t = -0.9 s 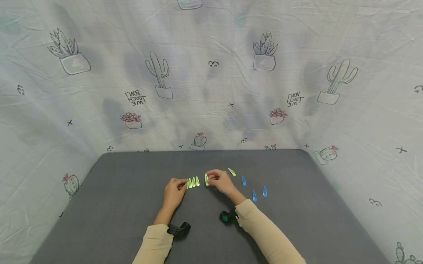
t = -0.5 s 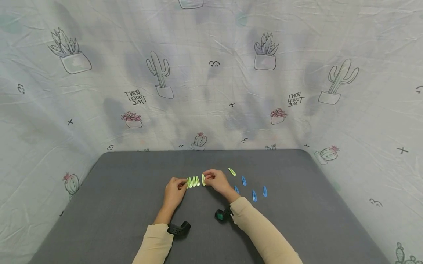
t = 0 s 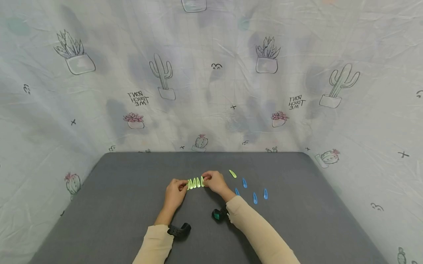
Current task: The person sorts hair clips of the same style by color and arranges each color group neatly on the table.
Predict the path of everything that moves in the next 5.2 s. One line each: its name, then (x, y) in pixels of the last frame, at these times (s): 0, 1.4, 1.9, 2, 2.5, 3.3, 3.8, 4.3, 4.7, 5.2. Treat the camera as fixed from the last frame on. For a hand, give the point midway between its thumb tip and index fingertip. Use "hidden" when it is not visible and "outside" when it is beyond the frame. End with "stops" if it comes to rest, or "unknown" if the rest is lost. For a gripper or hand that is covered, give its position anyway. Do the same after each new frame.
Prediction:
light green hair clip: (233, 174) (233, 174) (233, 174) (233, 174) (233, 174) (232, 173) (233, 173) (230, 174) (221, 177) (210, 180)
right hand: (200, 181) (217, 174) (229, 173) (230, 172) (234, 172) (231, 173) (231, 173) (228, 172) (219, 176) (207, 180)

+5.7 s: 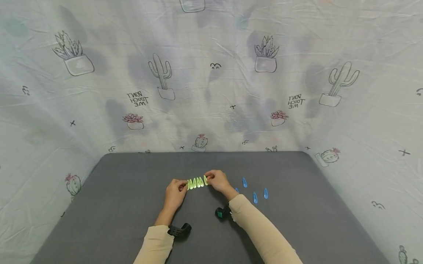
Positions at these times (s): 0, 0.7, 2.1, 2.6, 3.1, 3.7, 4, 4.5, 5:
blue hair clip: (237, 190) (237, 190) (237, 190) (239, 188) (239, 189) (239, 190) (239, 189) (235, 191) (227, 192)
left hand: (185, 186) (186, 186) (240, 185) (239, 186) (239, 188) (238, 190) (236, 189) (232, 190) (224, 190)
right hand: (204, 179) (204, 179) (266, 181) (267, 187) stops

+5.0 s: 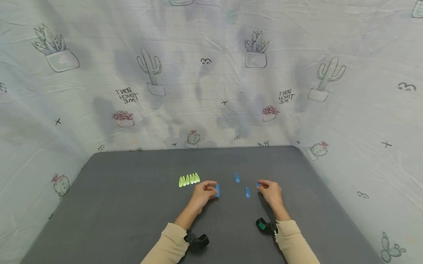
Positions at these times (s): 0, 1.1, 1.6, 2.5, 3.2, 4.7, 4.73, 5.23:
blue hair clip: (217, 191) (182, 192) stops
blue hair clip: (258, 186) (259, 186) (258, 187) (255, 183) (217, 189) (185, 192) stops
left hand: (215, 189) (177, 191) stops
right hand: (257, 186) (258, 187) (258, 187) (255, 182) (215, 189) (184, 191) (184, 191) (190, 187)

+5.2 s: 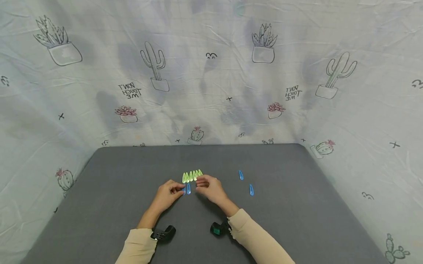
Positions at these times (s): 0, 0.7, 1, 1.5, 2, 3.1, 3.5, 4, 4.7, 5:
blue hair clip: (251, 190) (251, 190) (251, 190) (251, 190) (251, 189) (248, 186) (241, 186) (216, 186) (196, 188) (192, 188)
right hand: (194, 185) (225, 185) (240, 185) (251, 188) (250, 188) (247, 185) (240, 185) (215, 185) (193, 187) (191, 187)

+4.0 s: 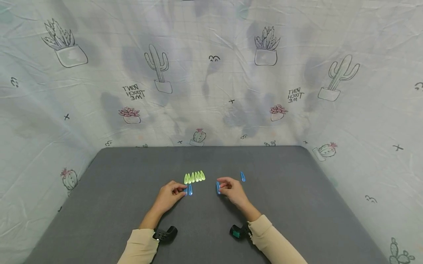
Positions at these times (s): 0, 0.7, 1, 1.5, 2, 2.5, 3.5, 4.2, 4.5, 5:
blue hair clip: (218, 188) (198, 189) stops
blue hair clip: (243, 177) (243, 177) (243, 177) (243, 177) (243, 177) (243, 177) (243, 177) (243, 177) (242, 177) (231, 180)
right hand: (217, 187) (195, 188) (193, 189) (193, 188) (205, 182) (224, 178) (243, 175) (241, 177) (241, 176) (229, 180)

